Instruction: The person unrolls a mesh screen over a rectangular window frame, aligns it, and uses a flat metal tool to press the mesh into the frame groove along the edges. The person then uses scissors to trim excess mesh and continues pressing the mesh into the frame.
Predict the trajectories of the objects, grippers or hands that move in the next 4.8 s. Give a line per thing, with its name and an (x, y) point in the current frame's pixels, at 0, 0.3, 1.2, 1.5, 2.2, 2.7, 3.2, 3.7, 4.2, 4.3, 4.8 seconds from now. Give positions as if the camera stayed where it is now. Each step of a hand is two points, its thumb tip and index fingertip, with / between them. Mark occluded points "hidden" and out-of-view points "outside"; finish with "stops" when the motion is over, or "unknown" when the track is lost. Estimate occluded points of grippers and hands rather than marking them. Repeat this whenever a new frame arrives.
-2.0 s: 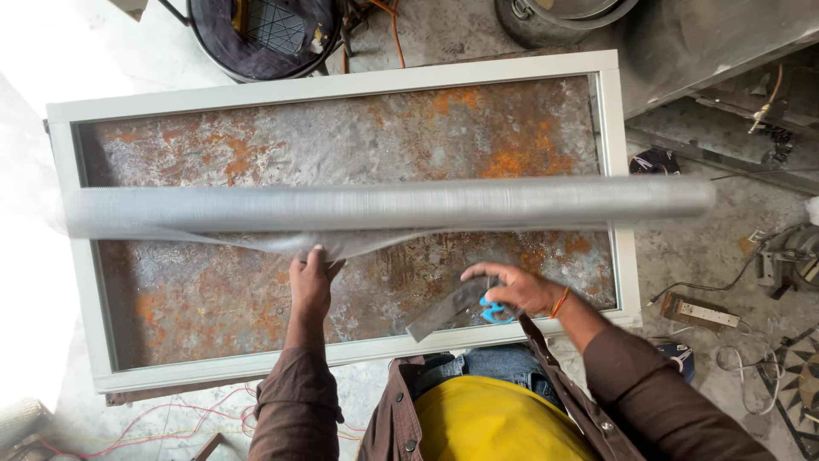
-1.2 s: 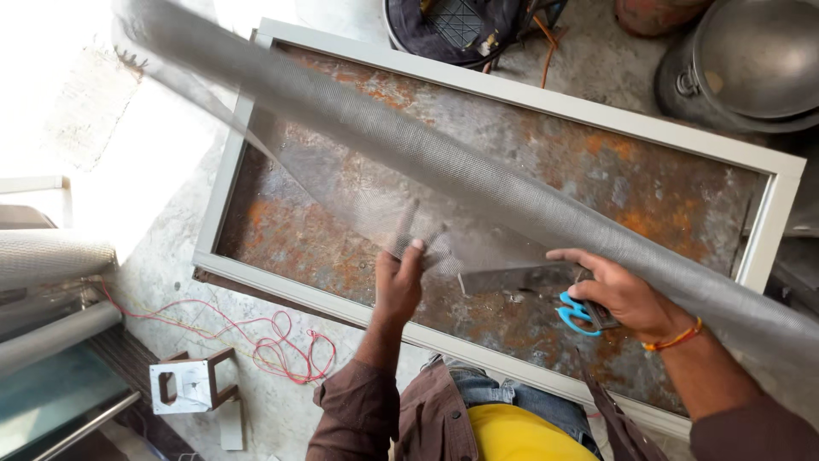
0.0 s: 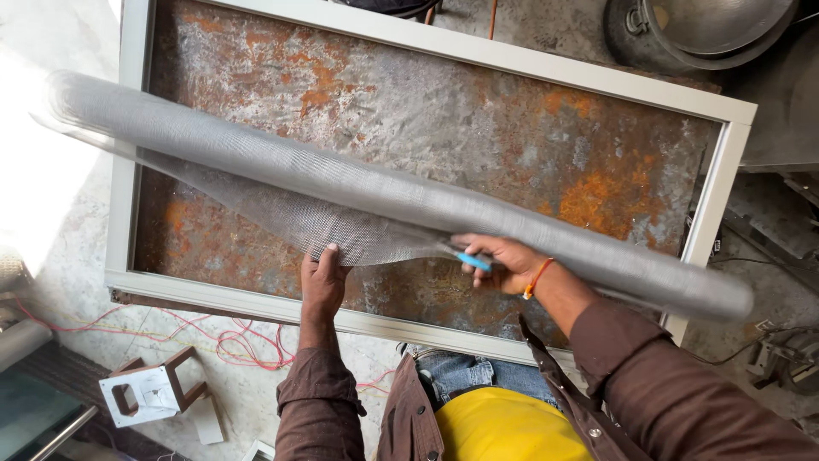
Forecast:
roll of silver wire mesh: (380, 191) (391, 185) (402, 196) (402, 204) (430, 197) (431, 135) (385, 123) (402, 152) (438, 164) (438, 165) (429, 169)
blue-handled scissors: (468, 259) (465, 254) (441, 258) (473, 306) (485, 304) stops
metal try square: (442, 243) (436, 240) (418, 229) (448, 295) (475, 298) stops
left hand: (330, 247)/(335, 237) (340, 248)/(313, 249) (379, 264)/(387, 240) (388, 268)/(387, 242) (405, 253)/(409, 219) (339, 138)/(334, 148) (387, 217)/(388, 180) (566, 271)/(571, 257) (572, 279)/(581, 271) stops
right hand: (469, 248)/(452, 239) (469, 240)/(461, 228) (443, 244)/(445, 216) (481, 303)/(466, 261) (622, 280)/(647, 253) (650, 239)/(661, 201) (558, 244)/(553, 225) (598, 281)/(595, 265) (602, 289)/(610, 273) (604, 287)/(605, 276) (593, 290)/(591, 283)

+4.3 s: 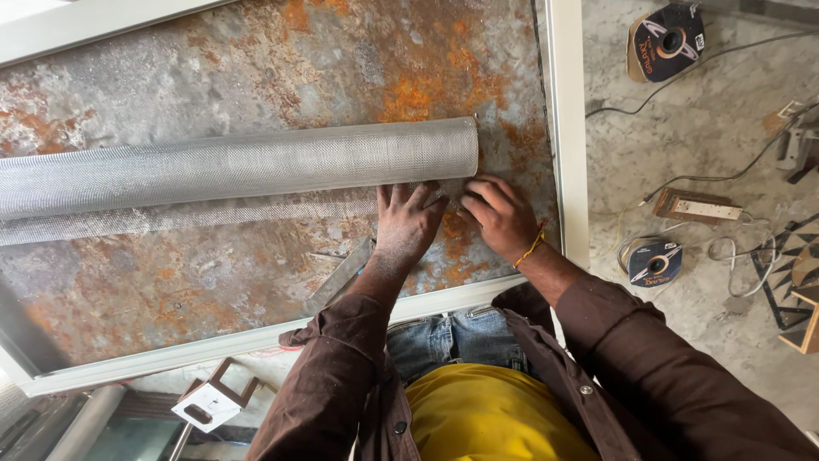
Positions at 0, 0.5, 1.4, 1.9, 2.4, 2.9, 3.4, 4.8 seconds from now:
roll of silver wire mesh: (189, 172) (192, 177) (193, 175) (191, 172) (194, 171) (184, 175) (178, 177) (165, 174)
left hand: (438, 213)/(445, 200) (438, 209)/(444, 198) (444, 196)/(438, 192) (422, 199)/(428, 192) (408, 197)/(414, 193) (394, 196)/(397, 188) (374, 202)/(382, 193) (324, 199)/(326, 196)

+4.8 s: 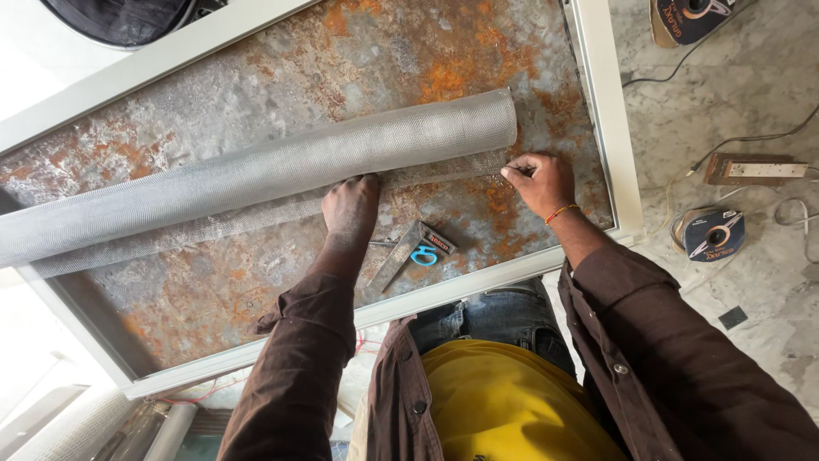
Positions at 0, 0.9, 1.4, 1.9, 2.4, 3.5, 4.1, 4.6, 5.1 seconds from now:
roll of silver wire mesh: (233, 179) (227, 176) (226, 172) (227, 173) (225, 171) (222, 165) (221, 162) stops
left hand: (370, 190)/(372, 187) (345, 190)/(343, 188) (324, 199)/(328, 194) (311, 200)/(319, 188) (306, 200)/(307, 196) (272, 201)/(264, 201) (249, 203)/(246, 194) (229, 201)/(227, 198) (211, 208)/(213, 198)

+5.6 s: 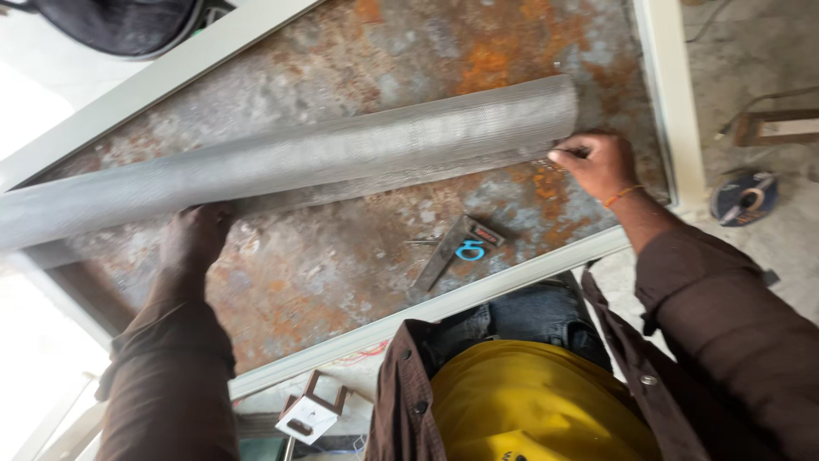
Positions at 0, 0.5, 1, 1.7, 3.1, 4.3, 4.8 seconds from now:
roll of silver wire mesh: (256, 165) (291, 161) (434, 144) (437, 143) (450, 133) (428, 136) (404, 139)
left hand: (230, 217)/(230, 210) (275, 225)/(275, 214) (476, 174)/(481, 161) (470, 188)/(470, 178) (429, 192)/(429, 184) (396, 198)/(399, 194) (379, 205)/(380, 198)
right hand: (553, 155)/(562, 149) (683, 78)/(682, 71) outside (493, 171)/(494, 162) (488, 169)/(493, 162) (490, 164)/(497, 157) (491, 162)/(499, 156)

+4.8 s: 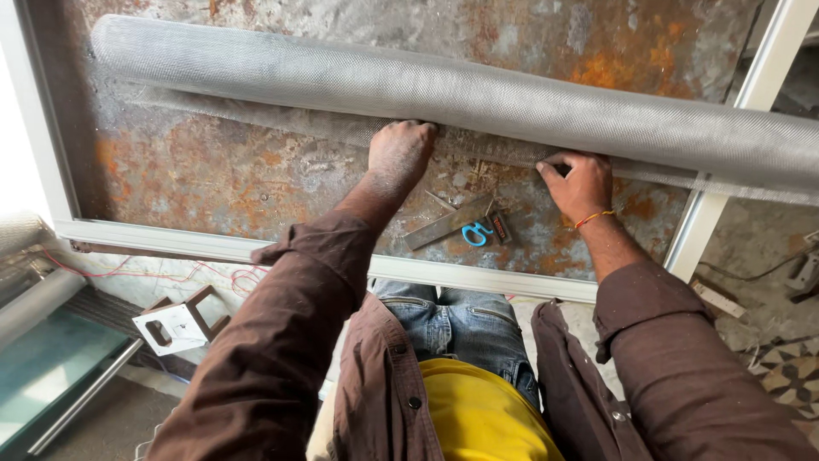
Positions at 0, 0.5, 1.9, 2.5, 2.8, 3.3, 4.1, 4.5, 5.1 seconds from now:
left hand: (418, 145)/(421, 140) (409, 141)/(409, 135) (362, 125)/(367, 120) (347, 125)/(348, 118) (336, 121)/(339, 119) (313, 118)/(313, 115) (285, 114)/(285, 109) (268, 112)/(272, 104) (244, 110)/(248, 104)

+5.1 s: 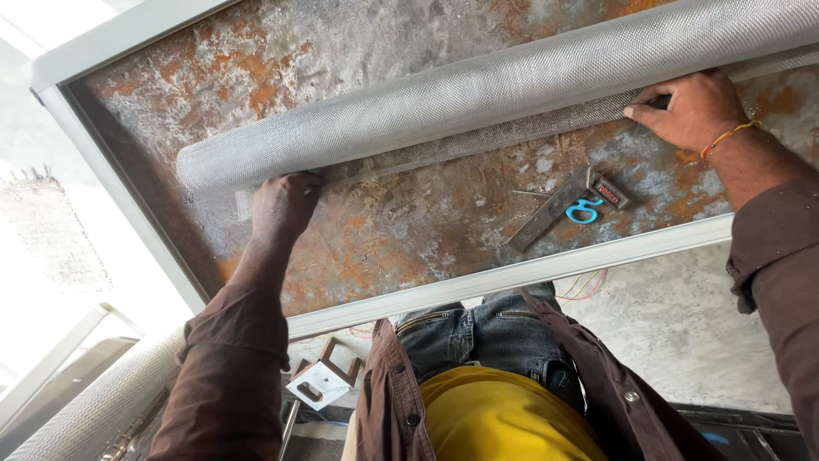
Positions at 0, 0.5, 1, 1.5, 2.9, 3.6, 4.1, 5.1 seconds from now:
roll of silver wire mesh: (530, 76) (528, 80) (527, 80) (520, 78) (524, 68) (455, 122) (500, 130) (632, 38)
left hand: (317, 191)/(317, 184) (296, 194)/(300, 186) (286, 197)/(291, 190) (271, 200)/(275, 194) (243, 204)/(250, 183) (462, 150)/(419, 145) (469, 193)/(409, 157) (605, 59)/(534, 26)
right hand: (629, 117)/(644, 110) (629, 117)/(643, 111) (633, 119)/(650, 114) (637, 117)/(651, 109) (635, 115)/(651, 102) (544, 194)/(547, 177) (565, 287)/(552, 239) (681, 195)/(720, 83)

